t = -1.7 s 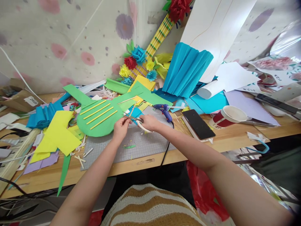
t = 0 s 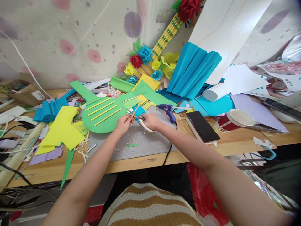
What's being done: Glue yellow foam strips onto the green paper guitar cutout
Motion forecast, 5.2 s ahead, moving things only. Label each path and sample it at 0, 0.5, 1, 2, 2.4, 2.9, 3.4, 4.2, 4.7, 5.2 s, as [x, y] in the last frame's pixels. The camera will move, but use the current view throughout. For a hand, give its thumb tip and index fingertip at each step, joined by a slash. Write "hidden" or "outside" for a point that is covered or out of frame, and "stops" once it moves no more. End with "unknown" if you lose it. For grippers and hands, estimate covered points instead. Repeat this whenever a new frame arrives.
white-handled scissors: [142, 122] [142, 121] [142, 121] [142, 121] [147, 117] [146, 118] [145, 116] [144, 113] stops
thin wooden stick: [134, 112] [135, 112] [135, 111] [135, 111] [123, 105] [132, 112] [136, 115] hidden hidden hidden
left hand: [134, 117]/[133, 123] [134, 115]/[135, 119] [133, 115]/[135, 121] [133, 116]/[132, 122] [122, 110]/[124, 113] [130, 114]/[129, 117] [136, 117]/[134, 120] [133, 112]/[132, 115] [132, 114]/[133, 116] [137, 115]/[138, 119]
right hand: [139, 122]/[143, 122] [140, 121]/[141, 119] [140, 121]/[144, 122] [140, 122]/[144, 123] [144, 118]/[148, 114] [136, 106]/[137, 106] [136, 110]/[140, 117] [145, 107]/[142, 106] [146, 114]/[146, 111] [144, 114]/[150, 109]

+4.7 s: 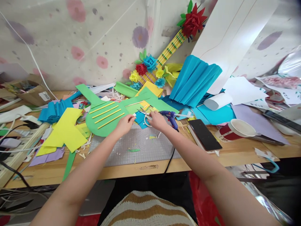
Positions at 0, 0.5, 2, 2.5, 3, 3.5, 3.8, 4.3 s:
white-handled scissors: [147, 117] [147, 118] [146, 124] stops
right hand: [149, 120]/[149, 116] [147, 119]/[152, 114] [141, 127]/[145, 125] [140, 126]/[145, 125] [141, 127]/[146, 126] [140, 126]/[145, 126] [140, 125]/[148, 127] [141, 125]/[146, 122]

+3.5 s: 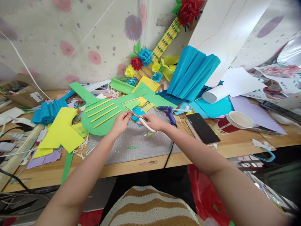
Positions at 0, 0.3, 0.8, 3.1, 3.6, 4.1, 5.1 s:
white-handled scissors: [142, 121] [143, 120] [143, 119] [153, 114] stops
thin wooden stick: [130, 113] [130, 112] [131, 113] [143, 113] [145, 113] stops
yellow rectangular sheet: [69, 137] [69, 137] [69, 137] hidden [51, 108] [85, 119] [139, 137]
thin yellow crepe paper piece: [80, 130] [80, 130] [80, 130] [80, 130] [80, 130] [80, 130] [66, 109]
right hand: [137, 124]/[143, 123] [138, 122]/[145, 124] [139, 122]/[144, 118] [144, 118]/[145, 117] [145, 118]/[145, 116] [147, 118]/[147, 115] [147, 119]/[147, 117]

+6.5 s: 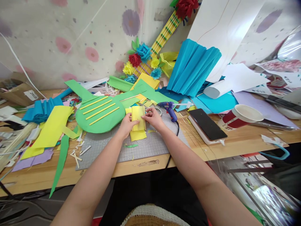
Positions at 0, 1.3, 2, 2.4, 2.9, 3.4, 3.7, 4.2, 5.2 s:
thin wooden stick: [145, 118] [144, 117] [142, 119] [142, 118] [141, 118] [145, 115] [150, 113] [148, 111] [151, 120]
left hand: [141, 121]/[137, 115] [146, 122]/[135, 115] [144, 122]/[134, 115] [144, 122]/[135, 114] [143, 121]/[135, 114] [140, 117]/[135, 113] [133, 114]/[127, 111] [137, 116]/[132, 113] [134, 114]/[129, 111]
right hand: [140, 117]/[146, 112] [138, 119]/[144, 111] [140, 116]/[144, 112] [140, 115]/[142, 114] [140, 114]/[142, 115] [144, 117]/[143, 116] [149, 116]/[148, 115] [145, 113]/[146, 113] [146, 117]/[149, 118]

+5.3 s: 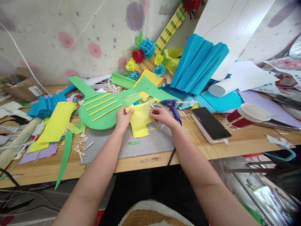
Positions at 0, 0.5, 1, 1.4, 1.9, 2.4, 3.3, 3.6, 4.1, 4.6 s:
thin wooden stick: [153, 116] [151, 113] [146, 116] [150, 117] [155, 109] [161, 105] [158, 107] [158, 108] [149, 119] [151, 118]
yellow rectangular sheet: [140, 131] [140, 131] [140, 131] [140, 131] [139, 123] [133, 100] stops
thin yellow crepe paper piece: [140, 116] [140, 116] [136, 111] [140, 122] [144, 103] [156, 96] [153, 100] [154, 101] [141, 113] [142, 113]
left hand: [135, 110]/[131, 108] [131, 107]/[130, 115] [140, 110]/[140, 109] [138, 111]/[137, 109] [136, 122]/[135, 114] [133, 102]/[129, 98] [152, 131]/[155, 124] [145, 140]/[151, 131] [119, 137]/[120, 138] [142, 115]/[136, 112]
right hand: [149, 116]/[151, 116] [146, 114]/[147, 112] [140, 117]/[138, 104] [146, 116]/[148, 111] [152, 106]/[157, 104] [158, 103]/[163, 99] [156, 104]/[162, 102] [155, 105]/[160, 103] [144, 118]/[150, 113] [146, 117]/[152, 112]

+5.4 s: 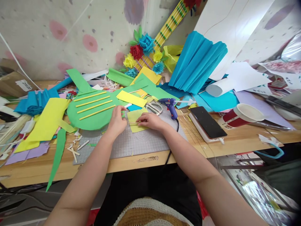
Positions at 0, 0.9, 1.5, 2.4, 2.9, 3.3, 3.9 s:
white-handled scissors: [153, 107] [153, 107] [153, 107] [153, 107] [148, 106] [146, 103] [143, 98]
thin wooden stick: [141, 122] [142, 129] [145, 122] [136, 110] [135, 114] [134, 113] [132, 113]
left hand: [124, 121]/[127, 112] [142, 130]/[141, 128] [138, 125]/[137, 126] [137, 111]/[137, 112] [137, 113]/[136, 115] [135, 113]/[137, 113] [132, 114]/[135, 112]
right hand: [138, 125]/[136, 123] [148, 128]/[148, 128] [153, 118]/[154, 121] [165, 115]/[171, 117] [154, 107]/[154, 104] unknown

